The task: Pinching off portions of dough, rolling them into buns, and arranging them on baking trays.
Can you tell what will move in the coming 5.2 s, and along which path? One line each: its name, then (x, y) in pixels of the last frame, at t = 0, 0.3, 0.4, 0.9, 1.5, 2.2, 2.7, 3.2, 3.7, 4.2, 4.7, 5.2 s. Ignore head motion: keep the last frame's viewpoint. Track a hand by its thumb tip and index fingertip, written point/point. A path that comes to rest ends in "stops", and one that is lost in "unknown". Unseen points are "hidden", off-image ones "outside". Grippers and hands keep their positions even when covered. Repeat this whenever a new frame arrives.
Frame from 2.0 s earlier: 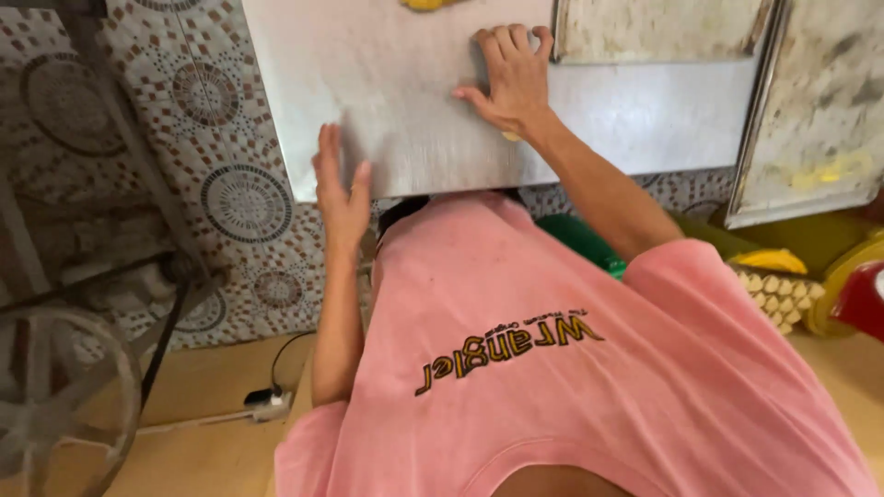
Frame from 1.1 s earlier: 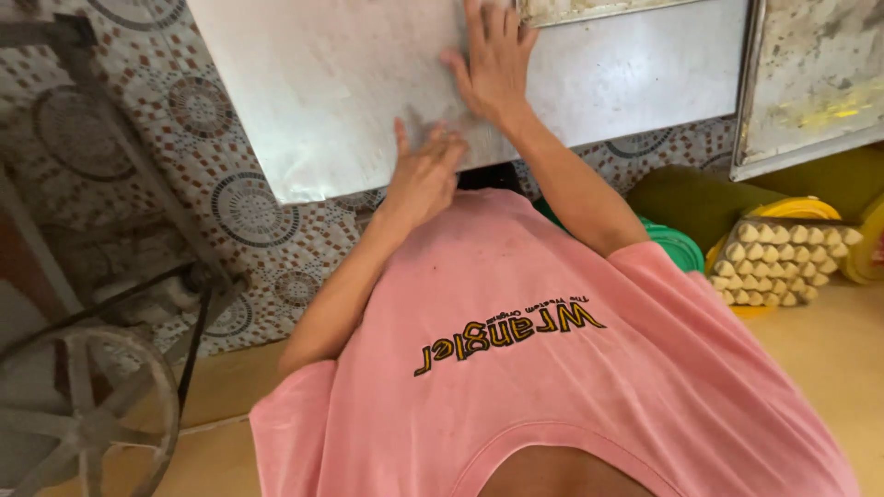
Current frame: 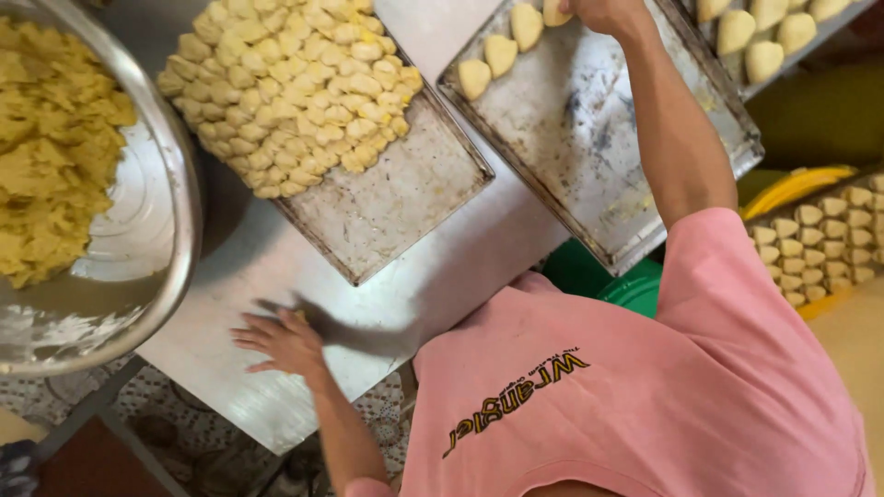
log of yellow filling: (297, 316) (332, 322) (333, 327) (340, 337) (290, 298) stops
pale dough bun: hidden hidden hidden hidden (336, 176) outside outside (380, 488) outside outside outside (309, 416)
small lump of yellow filling: hidden hidden hidden (343, 337) (484, 237) (366, 394) (383, 399) (391, 380) (366, 417) hidden hidden hidden
left hand: (279, 309)/(242, 315) (351, 324)/(308, 320) (345, 338)/(319, 329) (346, 359)/(326, 357) (349, 157)/(346, 170) (321, 380)/(334, 356) (345, 412)/(352, 403) (391, 376)/(374, 356) (349, 407)/(341, 395) (360, 407)/(353, 375) (394, 443)/(325, 404) (353, 347)/(299, 354)

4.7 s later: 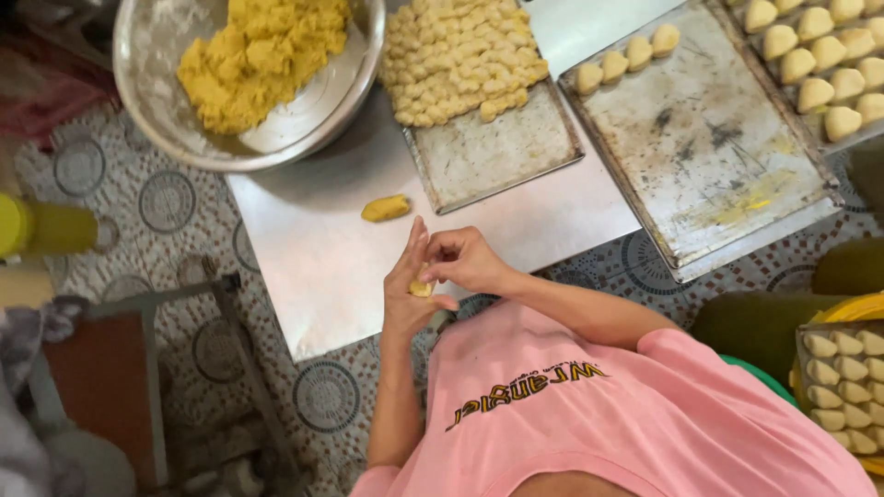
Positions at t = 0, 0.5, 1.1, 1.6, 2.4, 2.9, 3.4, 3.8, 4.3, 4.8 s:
log of yellow filling: (387, 208) (387, 208) (387, 208) (387, 208) (387, 208) (392, 218) (391, 260) (414, 255) (450, 242) (408, 231)
pale dough bun: (421, 286) (393, 283) hidden hidden hidden (429, 285) (677, 74) (685, 56) (697, 29) (697, 29)
small lump of yellow filling: hidden hidden hidden hidden hidden hidden hidden hidden (467, 224) (496, 183)
left hand: (451, 292)/(413, 228) (412, 283)/(367, 270) (368, 310)/(331, 287) (344, 326)/(333, 304) (367, 355)/(377, 337) (386, 243)/(377, 209) (389, 263)/(372, 256) (420, 258)/(406, 250) (470, 248)/(454, 225) (418, 232)/(404, 220)
right hand: (417, 280)/(419, 263) (410, 298)/(390, 259) (362, 284)/(365, 260) (337, 279)/(345, 253) (344, 284)/(349, 256) (430, 295)/(433, 272) (673, 79)/(684, 65) (660, 59)/(673, 32) (454, 237)/(453, 222) (491, 179)/(488, 170)

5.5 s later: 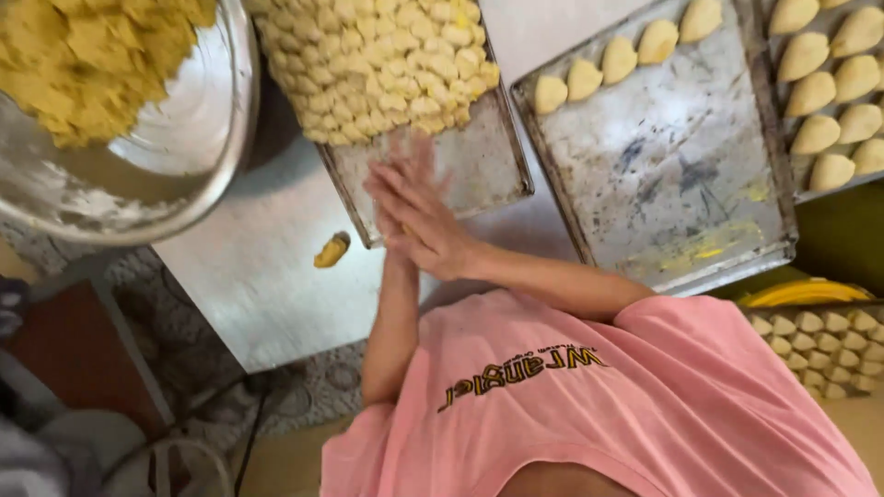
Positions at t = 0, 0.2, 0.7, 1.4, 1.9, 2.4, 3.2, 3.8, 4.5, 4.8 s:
small lump of yellow filling: (438, 186) (443, 173) (447, 179) (527, 216) (430, 282) (378, 324) (385, 326) (361, 358) hidden hidden
pale dough bun: hidden hidden hidden (422, 143) (395, 288) (366, 333) (373, 338) (347, 378) (338, 364) (323, 343)
left hand: (352, 181)/(379, 154) (394, 178)/(377, 158) (364, 230)/(354, 222) (426, 147)/(426, 147) (405, 278)/(398, 285) (382, 327)/(384, 306) (371, 316)/(367, 306) (331, 368)/(346, 335) (386, 355)/(320, 320) (324, 313)/(313, 303)
right hand: (397, 229)/(377, 180) (427, 188)/(427, 172) (437, 182)/(435, 176) (510, 181)/(529, 206) (404, 287)/(403, 274) (372, 350)/(368, 315) (373, 340)/(371, 318) (363, 356)/(360, 339) (342, 344)/(349, 346) (319, 363)/(313, 342)

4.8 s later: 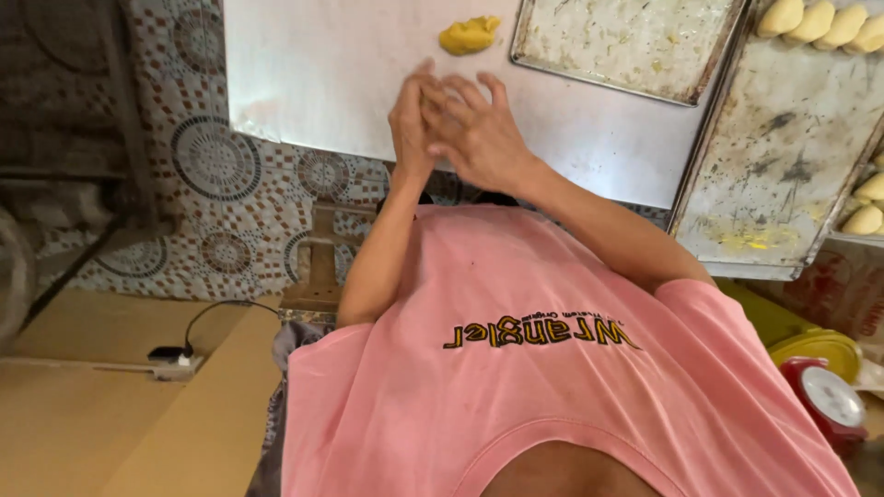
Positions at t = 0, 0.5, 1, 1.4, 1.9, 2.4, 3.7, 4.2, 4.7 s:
log of yellow filling: (470, 36) (470, 36) (470, 36) (470, 36) (470, 36) (473, 37) hidden (453, 65) (497, 82)
pale dough bun: (443, 120) (401, 90) (399, 95) (397, 99) (458, 106) (517, 114) (745, 72) stops
left hand: (439, 95)/(433, 74) (434, 136)/(399, 92) (280, 111)/(251, 76) (376, 128)/(372, 77) (356, 161)/(371, 138) (460, 61)/(482, 17) outside (444, 79)/(455, 47) (526, 81)/(531, 61)
right hand: (430, 139)/(431, 111) (406, 140)/(407, 84) (316, 83)/(334, 29) (380, 74)/(365, 45) (342, 61)/(357, 11) (512, 122)/(525, 104) (748, 134)/(752, 129) (542, 116)/(552, 98) (509, 83)/(515, 64)

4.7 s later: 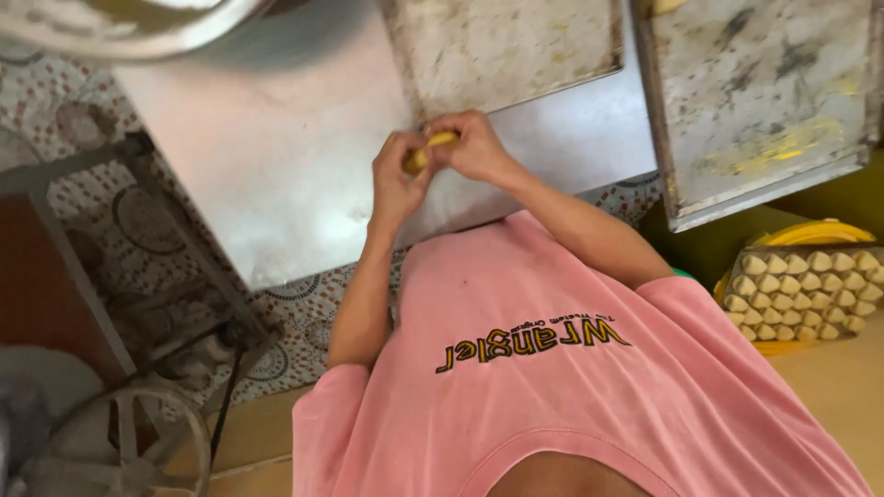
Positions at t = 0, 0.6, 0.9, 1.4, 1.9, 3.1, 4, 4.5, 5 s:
log of yellow filling: (418, 157) (370, 131) stops
small lump of yellow filling: (443, 139) (613, 58) (619, 67) (492, 170) (481, 209) (439, 240) (420, 234) hidden hidden
pale dough bun: hidden outside outside (449, 184) (445, 240) (431, 249) (413, 248) (501, 226) (595, 178)
left hand: (433, 157)/(425, 144) outside outside (452, 179)/(455, 163) (463, 242)/(439, 223) (433, 239)/(432, 226) (425, 200)/(451, 192) (505, 210)/(519, 198) (597, 197)/(601, 133)
right hand: (430, 152)/(425, 136) (591, 39)/(614, 54) (582, 65)/(601, 70) (455, 173)/(457, 158) (447, 216)/(447, 211) (442, 246)/(443, 216) (417, 245)/(425, 224) (496, 228)/(505, 210) (618, 202)/(645, 173)

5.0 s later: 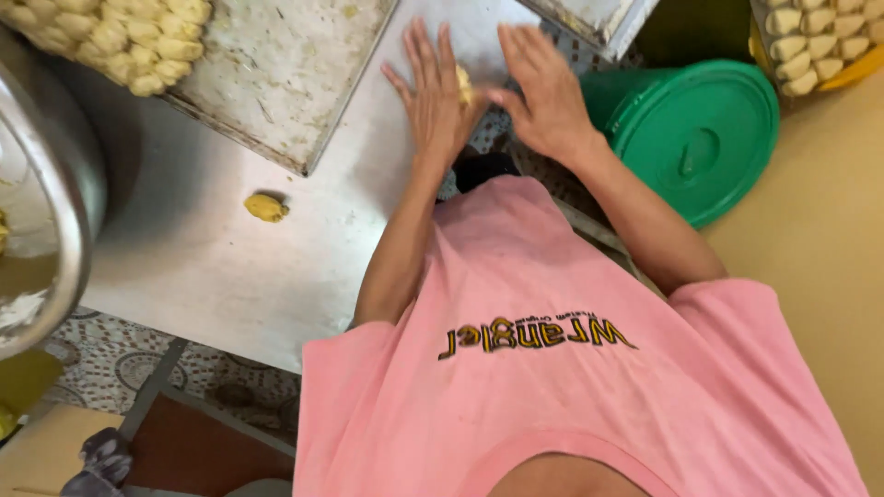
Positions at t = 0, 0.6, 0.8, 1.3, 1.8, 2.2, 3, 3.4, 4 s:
log of yellow filling: (267, 207) (267, 207) (267, 207) (267, 207) (267, 207) (267, 207) (297, 166) (331, 198) (328, 257)
pale dough bun: (463, 87) (450, 110) (447, 117) (448, 95) (444, 119) (456, 111) outside stops
left hand: (495, 93)/(441, 34) (385, 154)/(323, 113) (321, 206)/(256, 191) (306, 247)/(288, 225) (293, 293)/(283, 274) (276, 237)/(254, 222) (316, 161)/(275, 149) (346, 207)/(312, 189) (338, 268)/(325, 260)
right hand: (491, 98)/(498, 42) (388, 78)/(394, 14) (371, 75)/(389, 17) (450, 73)/(441, 62) (431, 156)/(442, 96) (459, 125)/(465, 103) outside (317, 181)/(320, 177) (318, 273)/(329, 262)

